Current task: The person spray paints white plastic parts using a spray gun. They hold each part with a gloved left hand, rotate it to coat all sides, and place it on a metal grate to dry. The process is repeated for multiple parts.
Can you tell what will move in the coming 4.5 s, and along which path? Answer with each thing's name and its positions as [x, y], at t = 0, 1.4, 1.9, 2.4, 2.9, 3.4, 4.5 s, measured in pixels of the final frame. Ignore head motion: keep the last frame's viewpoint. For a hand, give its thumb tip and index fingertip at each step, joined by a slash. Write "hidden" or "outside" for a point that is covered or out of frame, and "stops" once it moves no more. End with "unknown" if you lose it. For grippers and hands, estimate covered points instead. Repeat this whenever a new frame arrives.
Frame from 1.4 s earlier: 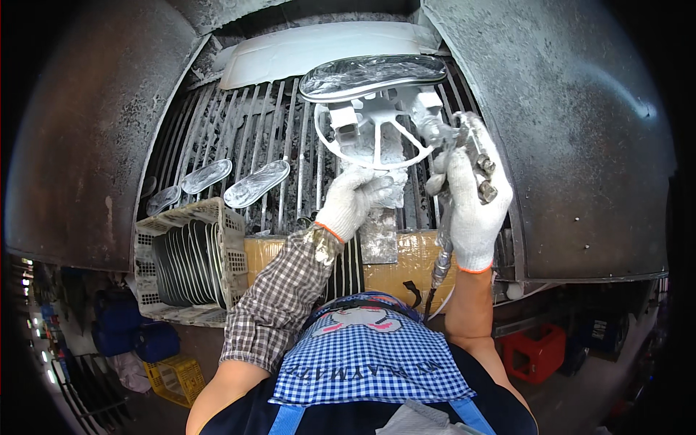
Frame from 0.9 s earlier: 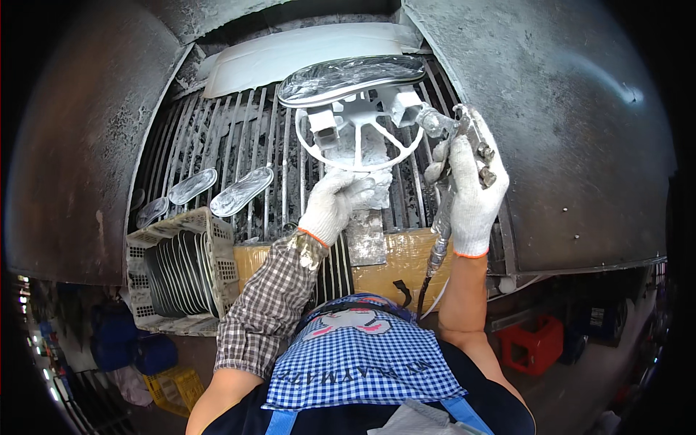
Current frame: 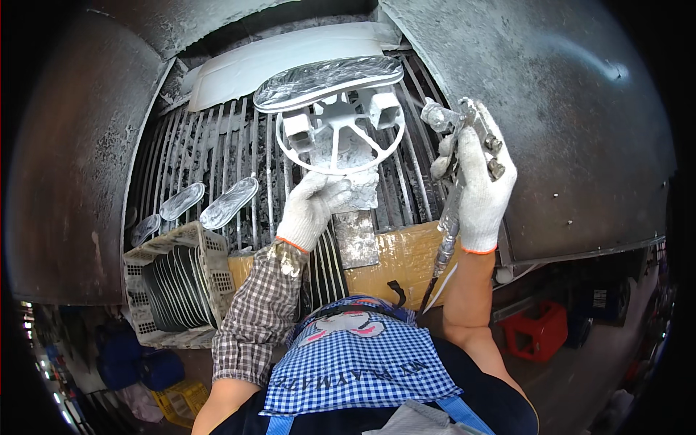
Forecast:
metal spray gun: [464, 135] [475, 174] [450, 175] [431, 163] [455, 157] [442, 153] [472, 143]
film-masked shoe sole: [328, 83] [340, 82] stops
left hand: [320, 177]/[330, 166] [310, 177]/[322, 159] [281, 167]/[295, 155] [257, 152]/[275, 150] [244, 143]/[263, 136] [303, 179]/[312, 180] [288, 176]/[304, 164]
right hand: [465, 134]/[469, 106] [483, 182]/[482, 148] [458, 180]/[457, 143] [431, 174]/[428, 136] [453, 161]/[453, 132] [438, 157]/[443, 122] [474, 142]/[474, 118]

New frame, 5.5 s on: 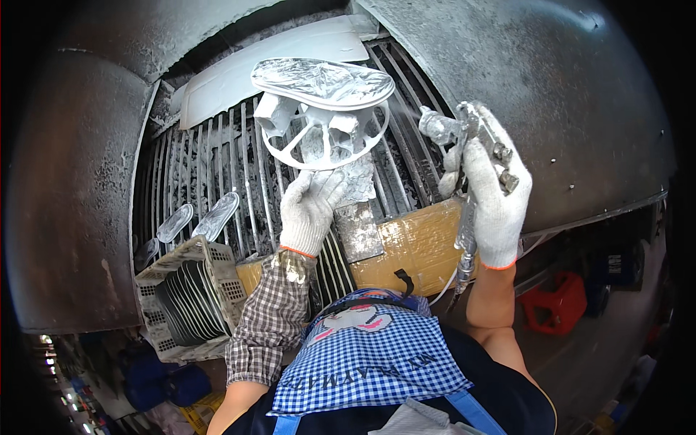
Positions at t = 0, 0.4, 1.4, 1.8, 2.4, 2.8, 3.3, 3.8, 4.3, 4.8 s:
metal spray gun: [470, 139] [477, 153] [419, 158] [402, 121] [478, 142] [485, 188] [478, 211] [462, 212] [455, 212] [449, 217]
film-masked shoe sole: [323, 83] [324, 86] [307, 89] [305, 87] [304, 82] [303, 81] [298, 83] [183, 132] [257, 213] [260, 192]
left hand: [305, 176]/[316, 171] [284, 178]/[300, 162] [259, 178]/[270, 170] [279, 188]/[293, 180] [292, 175]/[305, 162] [308, 161]/[309, 148] [308, 75]/[322, 78] [190, 119]/[190, 109] [259, 210]/[262, 204] [264, 193]/[268, 187]
right hand: [471, 146]/[469, 112] [479, 160]/[478, 124] [419, 170]/[414, 130] [400, 127]/[394, 98] [476, 140]/[480, 113] [484, 188]/[494, 169] [479, 214]/[489, 195] [462, 211]/[469, 192] [452, 211]/[461, 191] [447, 217]/[455, 196]

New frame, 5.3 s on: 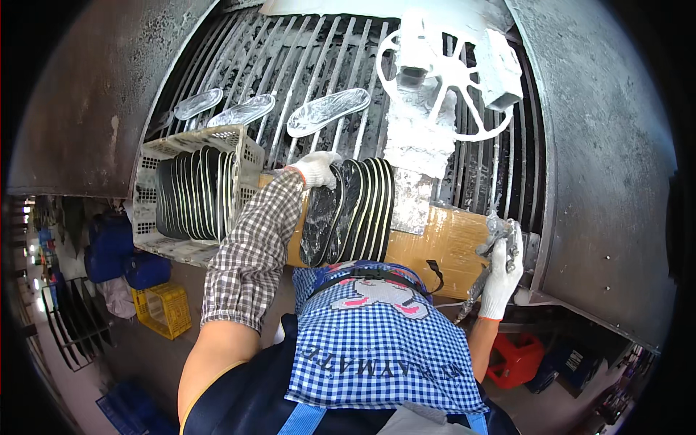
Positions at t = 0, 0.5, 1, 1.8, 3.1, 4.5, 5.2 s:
metal spray gun: [501, 239] [503, 242] [476, 239] [481, 212] [509, 230] [526, 174] [523, 122]
film-masked shoe sole: [321, 215] [343, 168] [458, 184] [492, 196] [495, 37] [478, 32] [473, 32]
left hand: [331, 188]/[339, 162] [306, 143]/[312, 120] [370, 168]/[381, 157] [406, 183]/[417, 169] outside [427, 127]/[438, 119] [438, 124]/[450, 119]
right hand: [502, 240]/[516, 224] [498, 244]/[511, 228] [466, 246]/[487, 217] [470, 214]/[497, 180] [502, 226]/[521, 211] [521, 189]/[536, 142] [518, 136]/[531, 95]

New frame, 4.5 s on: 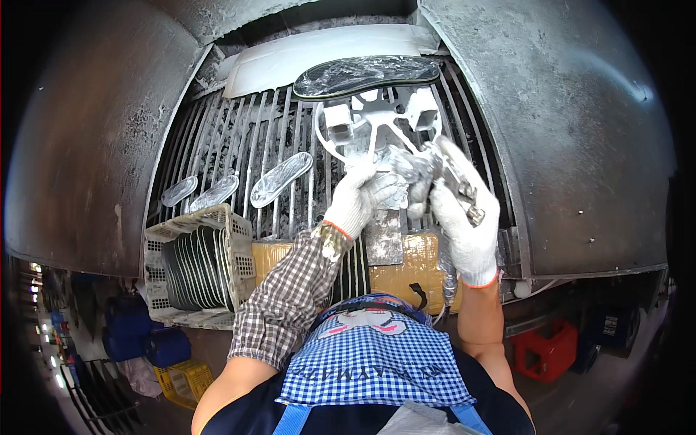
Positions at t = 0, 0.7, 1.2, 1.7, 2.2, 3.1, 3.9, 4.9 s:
metal spray gun: [437, 174] [416, 134] [446, 132] [451, 127] [477, 129] [504, 133] [518, 155] [501, 168]
film-masked shoe sole: [367, 76] [365, 79] [367, 79] [367, 79] [365, 79] [368, 77] [377, 74] [384, 81]
left hand: [370, 168]/[381, 157] [378, 163]/[390, 154] [380, 163]/[391, 160] [377, 164]/[389, 161] [375, 164]/[390, 160] [355, 167]/[373, 165] [318, 160]/[334, 153] [344, 171]/[359, 159]
right hand: [434, 189]/[440, 144] [412, 147]/[418, 107] [436, 142]/[449, 111] [445, 138]/[452, 107] [471, 137]/[483, 109] [503, 133]/[512, 110] [521, 158]/[525, 132] [503, 174]/[506, 142]

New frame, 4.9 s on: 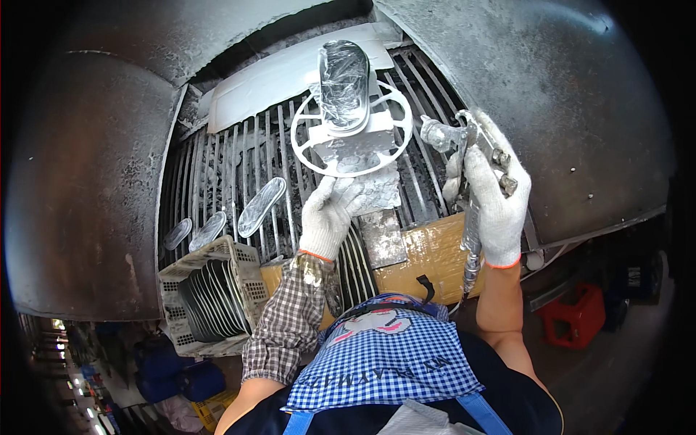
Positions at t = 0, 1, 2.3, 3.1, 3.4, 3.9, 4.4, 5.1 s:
metal spray gun: [468, 147] [436, 149] [461, 129] [488, 134] [479, 152] [490, 162] [496, 165] [429, 149]
film-masked shoe sole: [344, 87] [345, 90] [344, 87] [350, 89] [351, 92] [348, 98] [347, 98] [329, 101]
left hand: [325, 184]/[338, 169] [291, 176]/[301, 166] [331, 182]/[342, 166] [312, 181]/[325, 168] [304, 180]/[318, 167] [313, 179]/[323, 171] [323, 181]/[333, 170] [298, 183]/[306, 179]
right hand: [469, 152]/[468, 118] [434, 159]/[433, 121] [463, 131]/[466, 101] [488, 139]/[491, 110] [481, 159]/[482, 124] [497, 168]/[497, 132] [498, 172]/[499, 135] [429, 159]/[425, 124]

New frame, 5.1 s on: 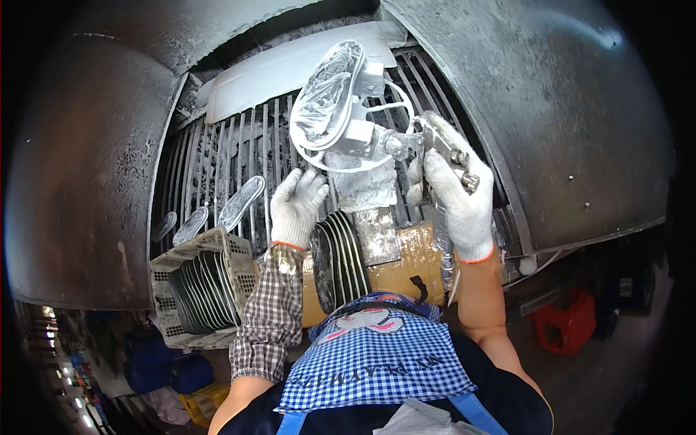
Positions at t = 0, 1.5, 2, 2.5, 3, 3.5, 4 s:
metal spray gun: [428, 148] [495, 224] [486, 224] [475, 224] stops
film-masked shoe sole: [327, 95] [325, 80] [301, 88] [233, 174] [278, 187] stops
film-masked shoe sole: [323, 266] [323, 266] [323, 266] [323, 266] [323, 266] [321, 270] [295, 262]
left hand: [292, 176]/[300, 173] [339, 95]/[347, 98] [344, 92]/[321, 75] [233, 171]/[237, 166] [275, 191]/[288, 191] [318, 241]/[323, 216] [291, 245]/[287, 240]
right hand: [428, 158]/[425, 122] [492, 226]/[507, 207] [483, 226]/[492, 209] [471, 225]/[483, 204] [473, 228]/[483, 209] [468, 229]/[480, 209] [472, 232]/[483, 215]

